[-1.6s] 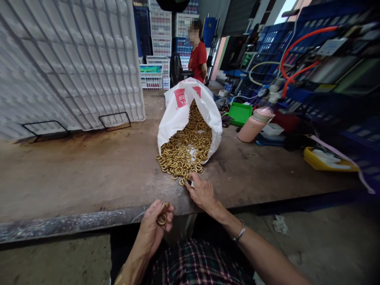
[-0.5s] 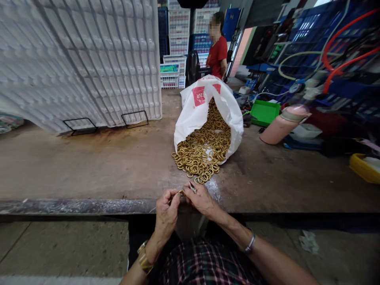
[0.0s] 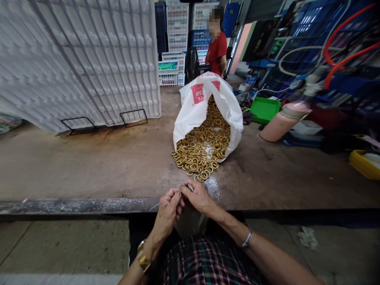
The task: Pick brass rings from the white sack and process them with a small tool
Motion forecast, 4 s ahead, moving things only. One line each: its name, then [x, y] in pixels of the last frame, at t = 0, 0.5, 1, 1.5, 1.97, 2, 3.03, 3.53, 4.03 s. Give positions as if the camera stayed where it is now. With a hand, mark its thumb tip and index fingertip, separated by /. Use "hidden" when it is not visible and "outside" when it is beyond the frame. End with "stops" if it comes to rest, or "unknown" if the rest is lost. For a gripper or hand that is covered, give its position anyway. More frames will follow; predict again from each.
small metal snips: [190, 188] [189, 188] [190, 189] [183, 198] [183, 198] [183, 198] [190, 180] [193, 166] [187, 177]
brass ring: hidden hidden hidden hidden hidden hidden hidden [189, 173] [181, 180]
left hand: [180, 191]/[182, 199] [179, 192]/[181, 199] [177, 194]/[179, 200] [176, 195]/[178, 200] [178, 196]/[179, 205] [177, 196]/[178, 205] [179, 200]/[182, 209] unknown
right hand: [182, 186]/[183, 192] [182, 186]/[183, 194] [183, 186]/[180, 191] [188, 202]/[181, 198] [188, 200]/[183, 195] [188, 200]/[183, 196] [196, 183]/[190, 178] [198, 169]/[193, 163] [190, 182]/[184, 176]

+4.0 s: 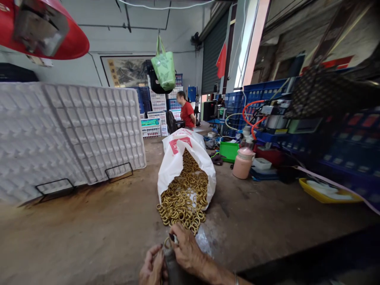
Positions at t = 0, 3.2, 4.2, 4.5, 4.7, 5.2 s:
small metal snips: [174, 238] [165, 245] [168, 238] [166, 245] [168, 243] [161, 259]
brass ring: [168, 243] [156, 254] [158, 252] [157, 255] [158, 252] [155, 253]
right hand: [178, 244]/[170, 238] [159, 248]/[158, 253] [158, 242]/[158, 250] [157, 245]/[157, 255] [161, 244]/[158, 250] [167, 260]/[159, 260]

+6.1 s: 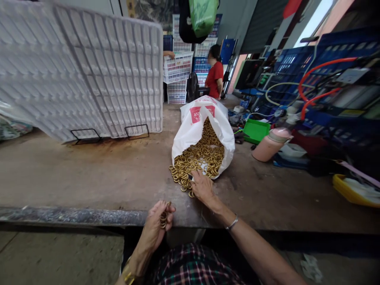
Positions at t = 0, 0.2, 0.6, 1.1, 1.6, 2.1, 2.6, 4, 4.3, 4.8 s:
small metal snips: [191, 178] [191, 177] [190, 180] [182, 188] [182, 190] [181, 192] [181, 198] [180, 196] [179, 194] [187, 198]
strung bunch of brass rings: [164, 219] [162, 219] [166, 215] hidden hidden hidden [166, 224] [160, 241] [160, 236] [157, 228]
brass ring: [192, 194] [192, 194] [190, 194] [173, 197] [172, 197] [171, 200] [171, 205] hidden hidden hidden
left hand: [167, 200]/[169, 207] [167, 202]/[168, 202] [170, 200]/[169, 203] [173, 200]/[174, 197] [171, 197]/[172, 200] [170, 200]/[171, 204] [169, 207]/[170, 212] [165, 220]/[169, 228] [164, 219]/[166, 215] [158, 211]/[157, 219]
right hand: [193, 181]/[191, 176] [194, 181]/[192, 176] [191, 183]/[187, 179] [175, 193]/[173, 192] [173, 194]/[173, 197] [173, 195]/[172, 199] [175, 199]/[172, 203] [186, 198]/[182, 193] [186, 196]/[182, 191] [185, 201]/[184, 198]

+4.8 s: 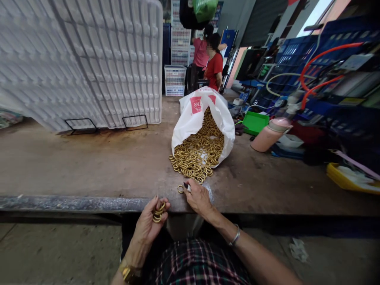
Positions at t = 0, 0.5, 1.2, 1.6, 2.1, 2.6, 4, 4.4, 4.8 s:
small metal snips: [187, 186] [183, 188] [186, 190] [184, 191] [184, 191] [184, 192] [175, 201] [176, 193] [179, 193]
brass ring: [180, 189] [179, 190] [177, 194] [174, 195] [175, 195] [175, 194] [172, 196] stops
left hand: [159, 197]/[158, 204] [169, 194]/[168, 195] [178, 194]/[179, 199] [175, 194]/[174, 199] [174, 195]/[174, 201] [174, 195]/[172, 200] [170, 197]/[170, 204] stops
right hand: [185, 189]/[185, 186] [185, 191]/[181, 187] [178, 189]/[179, 198] [177, 191]/[176, 195] [177, 190]/[175, 195] [180, 192]/[175, 192] [180, 205]/[174, 201] [179, 197]/[175, 196] [171, 194]/[173, 201]

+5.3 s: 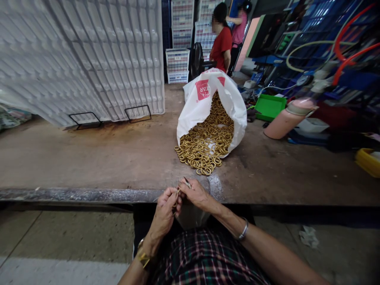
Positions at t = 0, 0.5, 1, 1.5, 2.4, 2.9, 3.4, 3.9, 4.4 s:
small metal snips: [187, 184] [186, 187] [187, 185] [187, 183] [168, 152] [169, 153] [175, 161] [190, 177] [189, 179]
strung bunch of brass rings: [175, 207] [173, 207] [175, 207] [174, 206] hidden hidden hidden hidden [173, 189]
right hand: [179, 184]/[182, 193] [177, 186]/[178, 194] [178, 185]/[183, 193] [179, 183]/[182, 193] [173, 153]/[173, 155] [175, 152]/[174, 154] [177, 163]/[173, 160] [183, 178]/[179, 176] [182, 178]/[184, 186]

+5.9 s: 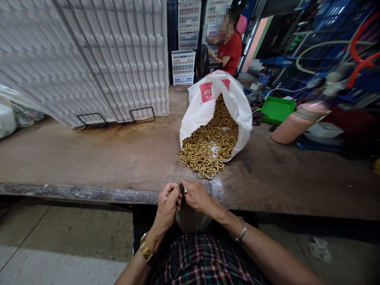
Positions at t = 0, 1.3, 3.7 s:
small metal snips: [182, 189] [184, 162] [191, 176]
left hand: [179, 186]/[179, 193] [178, 193]/[177, 189] [184, 178]/[185, 188]
right hand: [186, 192]/[181, 191] [191, 160]/[187, 158] [185, 176]/[184, 179]

